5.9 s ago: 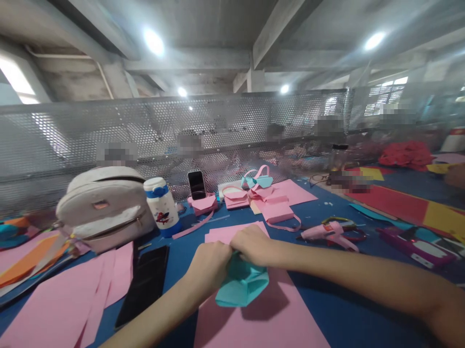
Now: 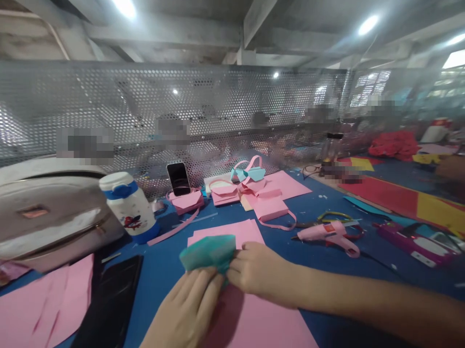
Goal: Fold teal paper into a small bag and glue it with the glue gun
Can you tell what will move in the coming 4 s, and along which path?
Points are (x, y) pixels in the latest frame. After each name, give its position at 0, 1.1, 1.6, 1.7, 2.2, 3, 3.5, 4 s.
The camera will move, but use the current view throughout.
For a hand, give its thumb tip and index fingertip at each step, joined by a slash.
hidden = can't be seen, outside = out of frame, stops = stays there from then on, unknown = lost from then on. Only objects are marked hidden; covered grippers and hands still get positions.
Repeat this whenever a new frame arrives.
teal folded paper: (210, 255) (214, 250) (215, 245) (217, 248) (221, 261) (214, 247) (222, 234) (215, 233)
left hand: (216, 298)/(221, 284) (207, 272)/(216, 276) (213, 266)/(214, 276) (217, 261)/(215, 278) (218, 261)/(201, 284) (207, 262)/(214, 260) (203, 255)/(194, 231) (211, 256)/(208, 244)

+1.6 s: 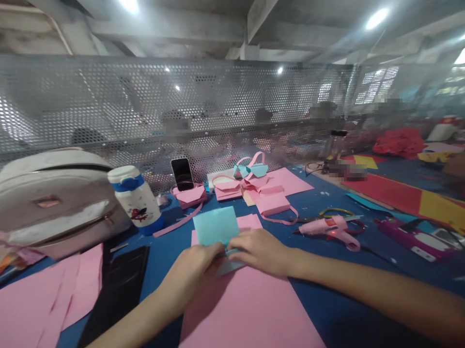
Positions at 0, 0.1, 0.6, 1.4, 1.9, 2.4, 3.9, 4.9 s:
teal folded paper: (218, 237) (220, 239) (225, 251) (218, 238) (225, 226) (218, 225) (219, 236) (221, 234)
left hand: (216, 256)/(218, 265) (220, 251)/(219, 267) (221, 251)/(205, 272) (211, 252)/(217, 250) (207, 245)/(198, 223) (215, 247)/(211, 236) (188, 164)/(187, 165) (195, 223)/(197, 212)
right hand: (229, 259)/(230, 258) (227, 254)/(229, 258) (230, 243)/(247, 255) (234, 238)/(241, 246) (239, 228)/(242, 238) (236, 237)/(236, 218) (233, 236)/(235, 233) (236, 234)/(236, 231)

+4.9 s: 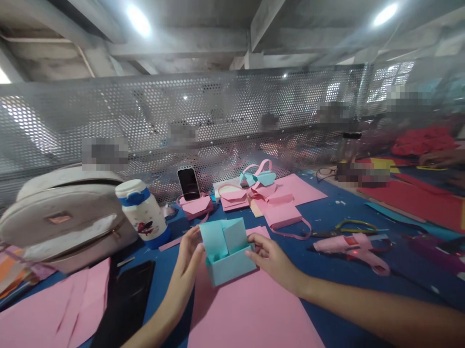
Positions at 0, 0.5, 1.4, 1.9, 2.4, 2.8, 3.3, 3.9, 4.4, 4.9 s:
teal folded paper: (227, 251) (231, 255) (226, 257) (226, 257) (225, 253) (223, 259) (224, 261) (222, 259) (222, 260) (230, 251)
left hand: (200, 240)/(202, 226) (216, 278)/(219, 254) (204, 187)/(198, 177) (205, 188)/(200, 175) (218, 271)/(228, 264) (226, 274)/(222, 290) (211, 279)/(221, 282) (229, 284)/(234, 292) (221, 285)/(225, 294) (212, 274)/(212, 253)
right hand: (244, 252)/(244, 248) (246, 252)/(249, 254) (244, 257)/(245, 261) (244, 256)/(245, 261) (237, 265)/(237, 266) (238, 270)/(240, 275) (239, 261)/(244, 269) (235, 286)/(237, 287) (238, 281)/(239, 284) (244, 264)/(242, 267)

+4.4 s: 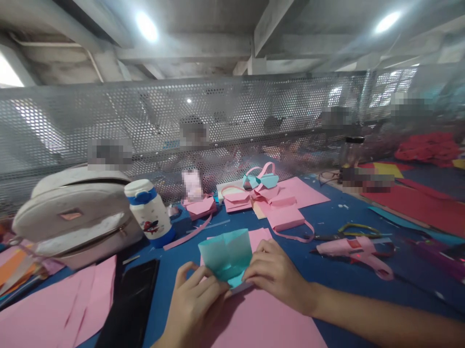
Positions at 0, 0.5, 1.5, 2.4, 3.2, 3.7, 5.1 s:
teal folded paper: (227, 259) (235, 250) (239, 309) (258, 302) (251, 301) (243, 297) (245, 299)
left hand: (227, 283)/(230, 292) (217, 273)/(218, 251) (226, 258)/(228, 259) (240, 295)/(229, 252) (230, 320)/(237, 300) (210, 315)/(230, 287) (216, 331)/(250, 294)
right hand: (242, 280)/(244, 283) (248, 263)/(247, 267) (247, 292)/(234, 268) (260, 267)/(251, 256) (264, 270)/(246, 253) (255, 279)/(238, 255) (257, 280)/(236, 256)

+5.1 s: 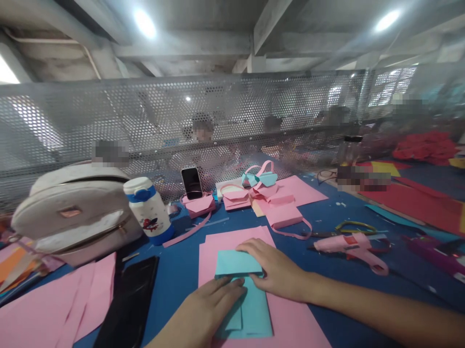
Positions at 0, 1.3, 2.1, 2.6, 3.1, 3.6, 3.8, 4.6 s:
teal folded paper: (243, 294) (244, 307) (258, 316) (259, 312) (258, 309) (257, 302) stops
left hand: (215, 325)/(248, 290) (222, 302)/(228, 318) (216, 310)/(241, 307) (220, 317)/(241, 295) (231, 316)/(244, 288) (232, 315)/(245, 292) (234, 303)/(245, 288) (241, 308)/(246, 283)
right hand: (255, 275)/(234, 253) (249, 243)/(243, 237) (250, 278)/(247, 273) (249, 273)/(246, 275) (247, 278)/(242, 279) (247, 275)/(242, 283) stops

